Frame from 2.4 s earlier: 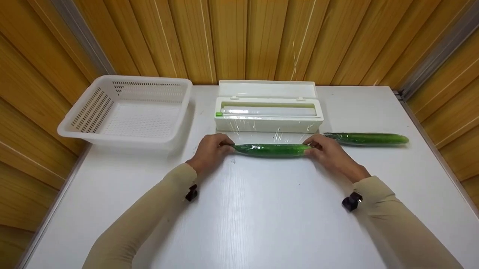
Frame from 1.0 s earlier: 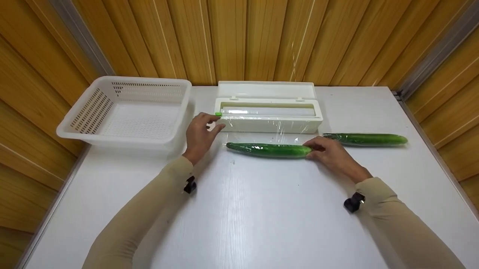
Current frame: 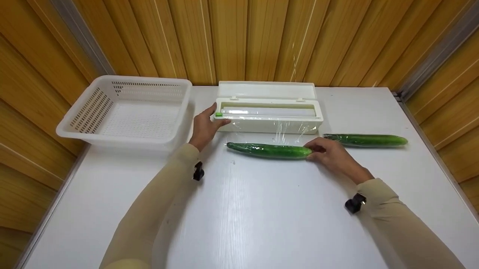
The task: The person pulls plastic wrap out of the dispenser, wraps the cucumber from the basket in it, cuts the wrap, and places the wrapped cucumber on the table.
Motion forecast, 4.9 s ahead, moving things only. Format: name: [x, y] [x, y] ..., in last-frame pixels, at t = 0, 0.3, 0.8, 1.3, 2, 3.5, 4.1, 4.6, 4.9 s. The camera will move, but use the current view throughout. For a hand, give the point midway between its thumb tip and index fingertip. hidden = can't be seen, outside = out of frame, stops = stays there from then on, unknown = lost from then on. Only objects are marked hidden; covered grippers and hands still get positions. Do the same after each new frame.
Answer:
green slide cutter: [219, 115] [219, 115] [219, 115] [219, 115] [219, 115] [223, 115] [238, 115] [243, 115] [256, 115]
right hand: [310, 155] [309, 155] [297, 133] [265, 121] [243, 113] [230, 117] [243, 118] [247, 119] [260, 118]

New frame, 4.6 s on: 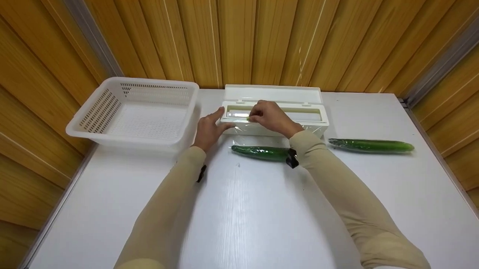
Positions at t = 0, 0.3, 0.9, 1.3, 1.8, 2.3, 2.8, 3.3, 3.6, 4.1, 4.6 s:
green slide cutter: [249, 118] [262, 119] [270, 119] [272, 120] [283, 120] [302, 121] [317, 122] [323, 122] stops
left hand: [233, 118] [233, 118] [233, 118] [233, 119] [233, 119] [233, 119] [233, 119] [234, 119] [233, 119] [238, 124] [238, 130]
right hand: [253, 122] [266, 122] [274, 122] [277, 123] [288, 123] [308, 124] [324, 124] [330, 124] [321, 127] [320, 129] [320, 131]

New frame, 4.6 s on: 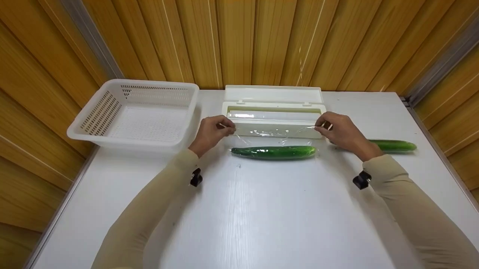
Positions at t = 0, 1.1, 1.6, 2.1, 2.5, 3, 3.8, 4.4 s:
clear plastic wrap sheet: [275, 137] [277, 148] [275, 153] [275, 153] stops
left hand: [238, 131] [237, 150] [236, 163] [238, 164] [241, 153] stops
right hand: [321, 131] [328, 152] [325, 161] [318, 163] [318, 156] stops

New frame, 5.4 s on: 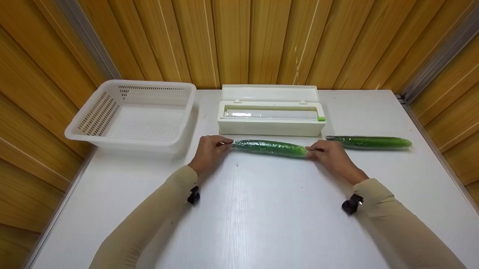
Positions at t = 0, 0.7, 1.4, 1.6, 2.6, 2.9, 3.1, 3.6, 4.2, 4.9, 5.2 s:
green cucumber: [269, 148] [270, 152] [270, 152] [269, 153] [268, 153] [268, 154] [269, 154] [273, 153] [280, 154] [292, 155] [298, 156]
clear plastic wrap sheet: [269, 148] [270, 152] [270, 152] [269, 153] [268, 153] [268, 154] [269, 154] [273, 153] [280, 154] [292, 155] [298, 156]
left hand: [236, 147] [236, 148] [236, 151] [236, 152] [236, 154] [236, 153] [236, 153] [239, 154] [246, 155] [258, 157] [264, 157]
right hand: [310, 155] [310, 154] [311, 153] [311, 153] [309, 155] [307, 158] [309, 158] [312, 157] [319, 157] [332, 158] [339, 159]

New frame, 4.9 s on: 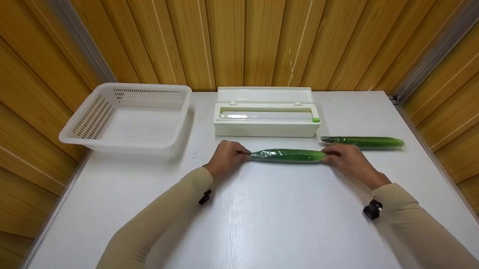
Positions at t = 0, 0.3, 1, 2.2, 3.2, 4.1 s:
green cucumber: [287, 155] [294, 156] [307, 158] [322, 158] [344, 158] [361, 157]
clear plastic wrap sheet: [287, 155] [294, 156] [307, 158] [322, 158] [344, 158] [361, 157]
left hand: [254, 158] [260, 159] [273, 160] [289, 160] [308, 160] [323, 159]
right hand: [327, 158] [334, 159] [347, 161] [364, 161] [387, 161] [404, 161]

